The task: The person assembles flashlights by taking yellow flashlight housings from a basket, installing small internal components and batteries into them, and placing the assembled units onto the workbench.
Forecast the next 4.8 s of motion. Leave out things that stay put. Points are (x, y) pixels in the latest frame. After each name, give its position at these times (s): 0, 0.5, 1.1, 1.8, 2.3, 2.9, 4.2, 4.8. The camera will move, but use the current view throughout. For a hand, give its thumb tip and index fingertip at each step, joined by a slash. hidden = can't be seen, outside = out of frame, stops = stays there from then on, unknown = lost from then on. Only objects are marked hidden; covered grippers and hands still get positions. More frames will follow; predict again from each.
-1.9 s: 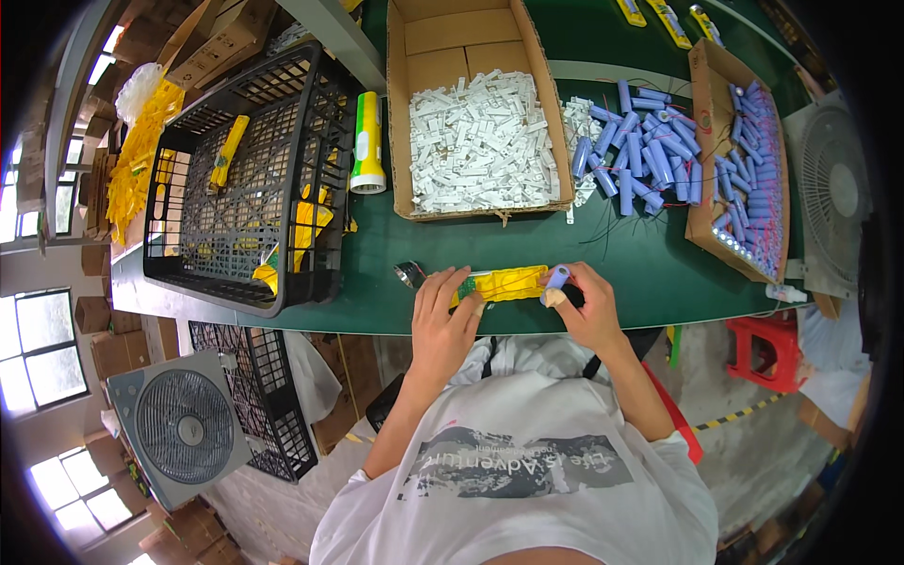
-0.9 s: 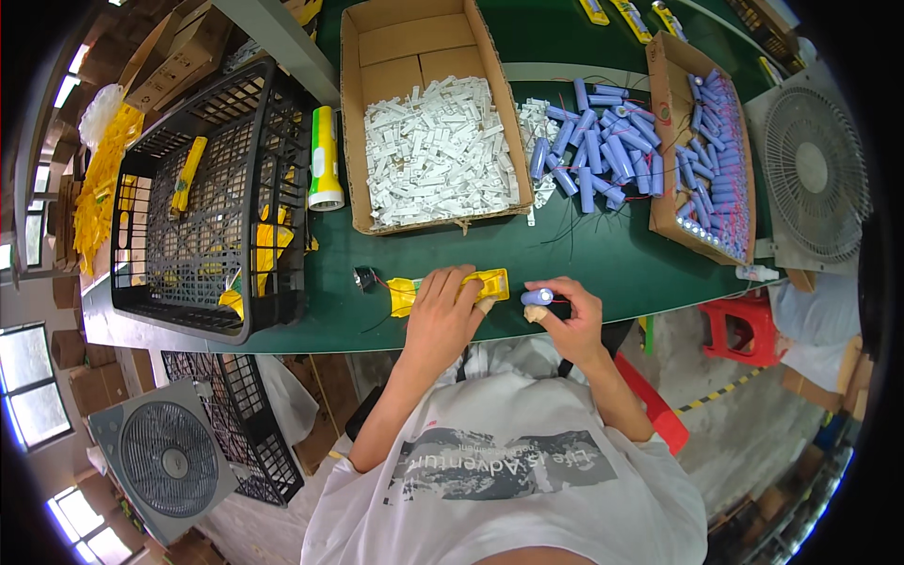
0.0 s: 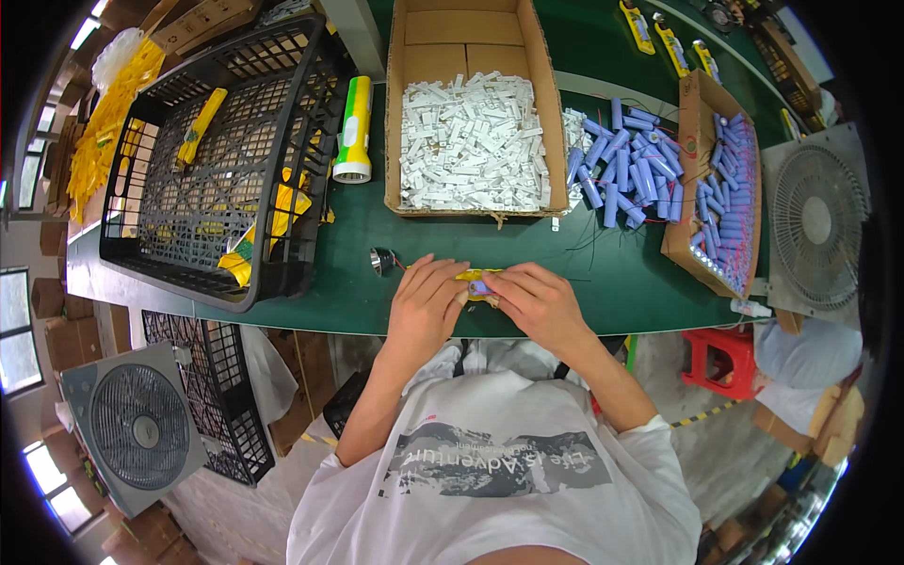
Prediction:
yellow flashlight housing: (463, 284) (461, 282) (480, 285) (488, 286) (489, 286) (483, 288) (611, 14) (632, 25)
yellow flashlight housing: (285, 210) (285, 210) (285, 210) (285, 210) (285, 210) (285, 210) (286, 221) (440, 315)
purple battery with wires: (482, 288) (476, 285) (495, 287) (495, 287) (495, 287) (498, 286) (617, 16) (637, 27)
small white plastic component: (555, 223) (555, 223) (552, 228) (532, 322) (539, 274) (528, 273) hidden hidden
left hand: (463, 292)/(462, 283) (464, 293)/(462, 281) (467, 295)/(466, 281) (471, 297)/(471, 281) (481, 299)/(480, 283) (478, 300)/(478, 285) (281, 244)/(277, 214) (456, 339)/(453, 290)
right hand: (494, 301)/(486, 278) (500, 300)/(483, 271) (561, 264)/(556, 237) (544, 324)/(540, 312) (549, 294)/(548, 283) (538, 304)/(535, 285) (599, 42)/(621, 42) (593, 229)/(605, 213)

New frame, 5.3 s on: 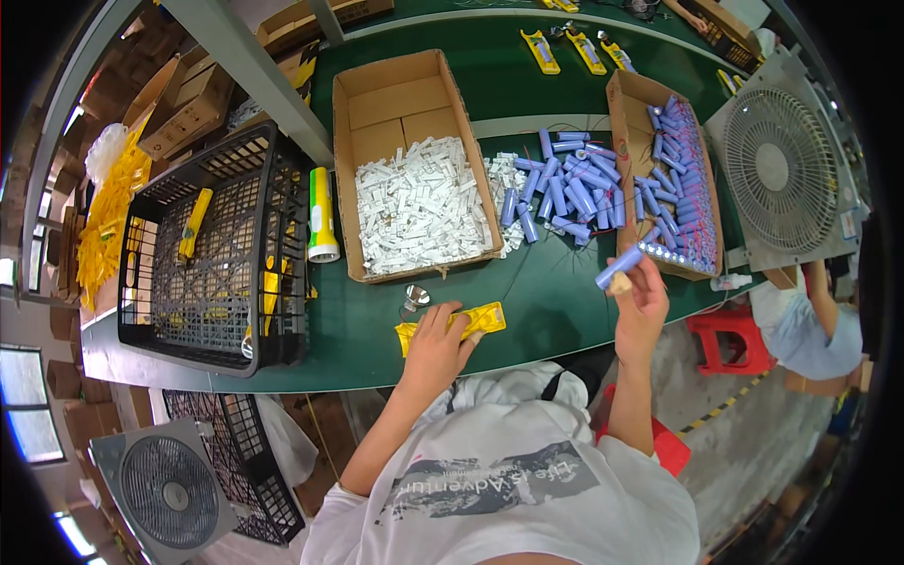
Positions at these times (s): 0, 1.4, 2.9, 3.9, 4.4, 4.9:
purple battery with wires: (619, 267) (473, 326) (458, 327) stops
small white plastic component: hidden hidden (514, 241) (505, 317) (498, 305) (500, 310)
left hand: (477, 335)/(470, 322) (450, 336)/(448, 331) (439, 342)/(435, 329) (445, 344)/(439, 329) (451, 345)/(445, 330) (452, 344)/(447, 330)
right hand: (608, 281)/(623, 247) (495, 334)/(466, 316) (522, 247)/(524, 237) (518, 330)/(515, 317) (509, 325)/(505, 314) (510, 327)/(506, 318)

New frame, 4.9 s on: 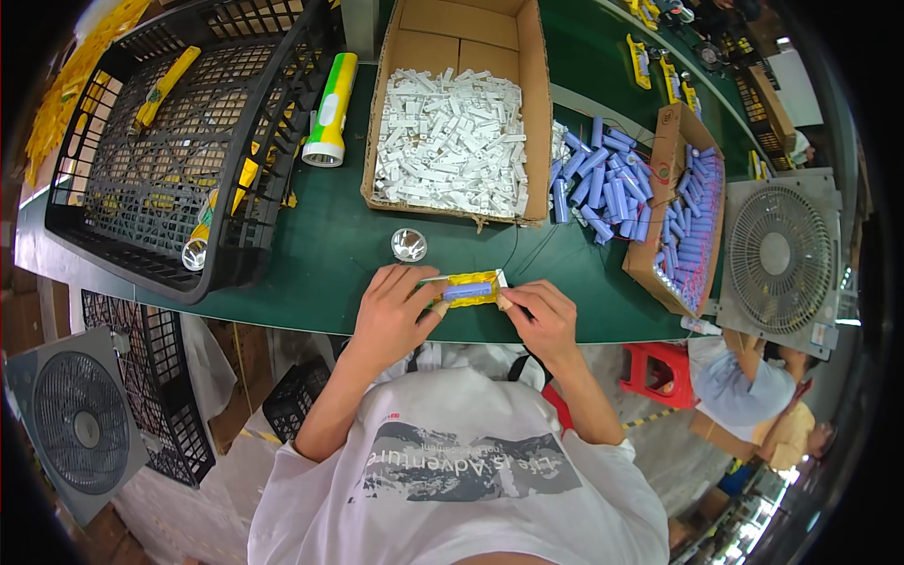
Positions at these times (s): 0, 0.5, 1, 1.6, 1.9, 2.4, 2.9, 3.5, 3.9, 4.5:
yellow flashlight housing: (459, 290) (458, 285) (488, 316) (606, 31) (628, 48) stops
yellow flashlight housing: (229, 195) (229, 195) (229, 195) (233, 202) (214, 166) (460, 271) (472, 275) (467, 273) (454, 273) (448, 276)
purple battery with wires: (468, 291) (466, 286) (503, 313) (612, 32) (640, 52) stops
purple battery with wires: hidden hidden hidden hidden hidden (551, 201) (567, 281) (523, 282) (498, 275) (498, 263)
left hand: (441, 303)/(442, 286) (439, 302)/(440, 285) (383, 346)/(368, 319) (230, 207)/(213, 181) (210, 203)/(199, 159) (450, 292)/(462, 272) (458, 288)/(453, 260) (449, 289)/(443, 278) stops
right hand: (505, 301)/(508, 291) (501, 306)/(504, 290) (523, 303)/(527, 287) (600, 50)/(613, 56) (605, 73)/(611, 65) (550, 214)/(563, 205) (560, 286)/(569, 265) (510, 287)/(522, 269) (492, 279)/(489, 265) (481, 271)/(482, 258)

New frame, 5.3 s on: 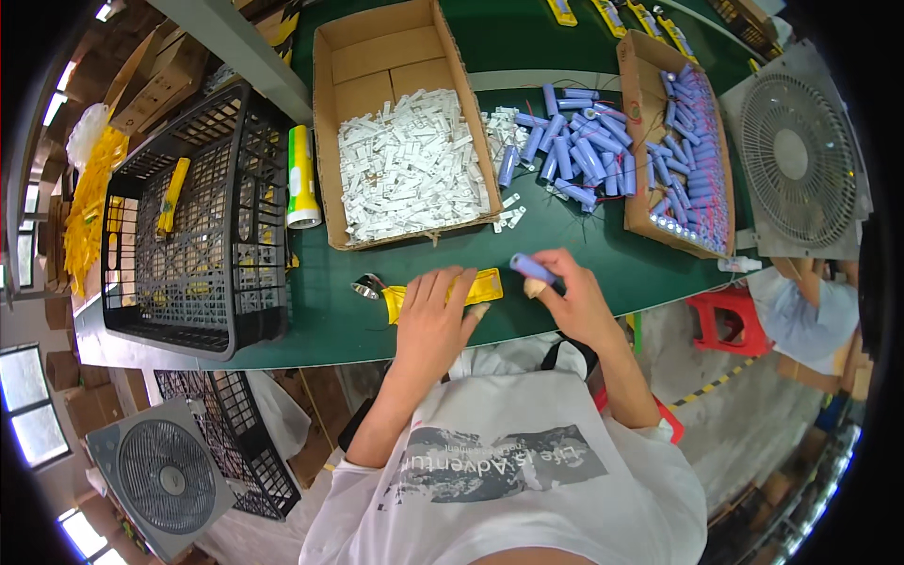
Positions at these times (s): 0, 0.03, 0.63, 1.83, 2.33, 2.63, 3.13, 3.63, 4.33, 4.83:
yellow flashlight housing: (444, 294) (443, 293) (442, 295) (453, 306) (448, 302) (439, 307) (432, 310) (435, 309) (426, 294) (423, 290)
purple battery with wires: (533, 268) (527, 274) (500, 254) (501, 260) (467, 299) (448, 306) (443, 305) (450, 303) (430, 294) (433, 289)
left hand: (478, 309)/(472, 280) (476, 307)/(469, 279) (472, 299)/(467, 290) (493, 302)/(489, 288) (460, 316)/(451, 310) (455, 314)/(447, 310) (443, 316)/(441, 308) (440, 317)/(438, 307) (415, 311)/(411, 295) (426, 310)/(420, 288)
right hand: (534, 280)/(535, 254) (529, 284)/(528, 258) (501, 269)/(500, 246) (506, 272)/(506, 252) (487, 297)/(481, 276) (483, 308)/(464, 288) (483, 303)/(457, 288) (482, 309)/(455, 295) (536, 252)/(530, 229) (527, 215)/(530, 208)

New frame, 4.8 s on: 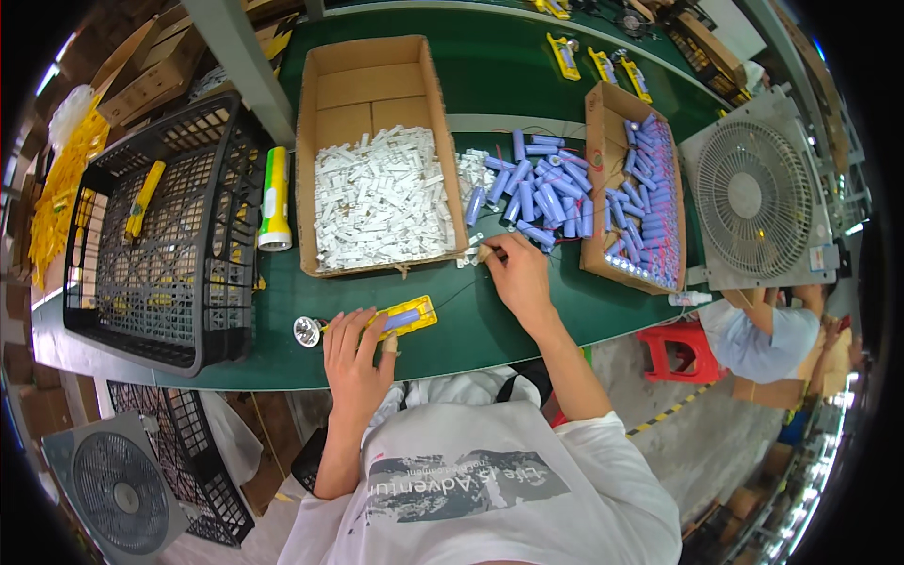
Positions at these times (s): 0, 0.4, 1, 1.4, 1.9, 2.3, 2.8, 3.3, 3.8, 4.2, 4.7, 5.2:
yellow flashlight housing: (387, 321) (383, 323) (388, 325) (389, 324) (414, 352) (464, 19) (526, 50) (537, 54) stops
yellow flashlight housing: (144, 198) (144, 198) (144, 198) (144, 198) (144, 198) (144, 198) (144, 197) (126, 184) (426, 340) (416, 316) stops
purple battery with wires: (568, 58) (568, 58) (568, 58) (568, 58) (568, 58) (484, 39) (534, 55) (541, 54) stops
purple battery with wires: (400, 319) (402, 322) (402, 322) (402, 322) (424, 349) hidden hidden hidden hidden hidden hidden hidden
small white plastic component: (476, 250) (476, 289) (446, 305) (448, 301) hidden hidden hidden hidden hidden hidden hidden hidden
left hand: (388, 341)/(383, 318) (402, 334)/(399, 315) (414, 334)/(410, 315) (415, 333)/(411, 314) (406, 363)/(402, 336) (318, 337)/(314, 325) (143, 214)/(127, 205) (125, 201)/(120, 190) (415, 359)/(408, 333) (437, 335)/(431, 300) (440, 319)/(434, 314) (435, 319)/(431, 318)
right hand: (487, 253)/(490, 247) (492, 295)/(495, 285) (457, 324)/(455, 316) (455, 328)/(453, 314) (452, 348)/(430, 320) (503, 67)/(510, 45) (529, 65)/(545, 54) (510, 310)/(513, 291) (481, 335)/(483, 322) (494, 326)/(500, 309) stops

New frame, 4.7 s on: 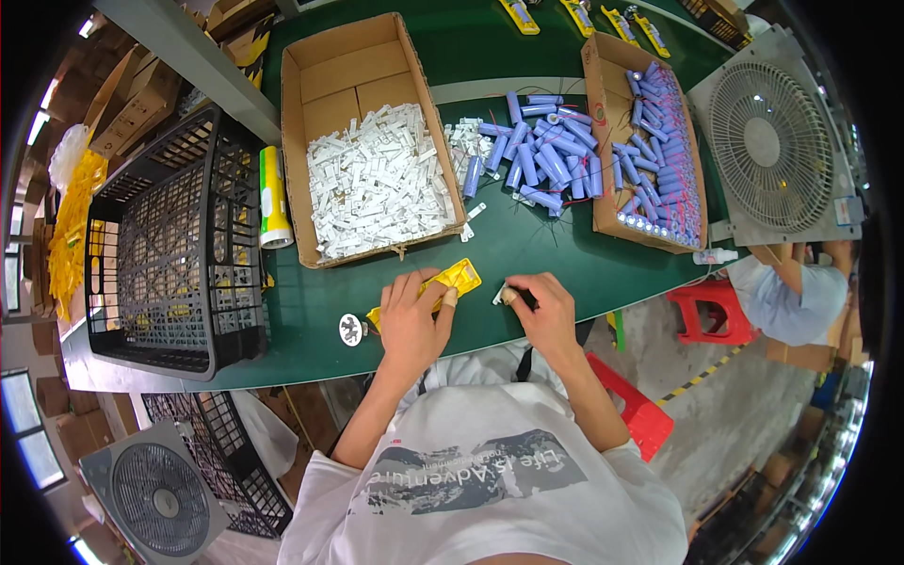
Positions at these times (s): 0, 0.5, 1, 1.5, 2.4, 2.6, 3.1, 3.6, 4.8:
yellow flashlight housing: (427, 294) (429, 294) (433, 300) (433, 304) (443, 304) (442, 302) (431, 307) (433, 309) (429, 296)
small white plastic component: (500, 294) (498, 292) (497, 317) (485, 298) (488, 281) (486, 281) (481, 283) hidden (478, 287)
left hand: (451, 296)/(444, 292) (446, 297)/(442, 296) (451, 302)/(445, 299) (452, 306)/(446, 300) (442, 317)/(430, 302) (434, 322)/(423, 309) (411, 325)/(405, 321) (419, 329)/(413, 320) (447, 307)/(438, 298)
right hand: (510, 295)/(510, 280) (510, 293)/(511, 286) (503, 352)/(497, 334) (497, 307)/(495, 298) (489, 281)/(484, 264) (487, 280)/(483, 263) (481, 280)/(479, 264) unknown

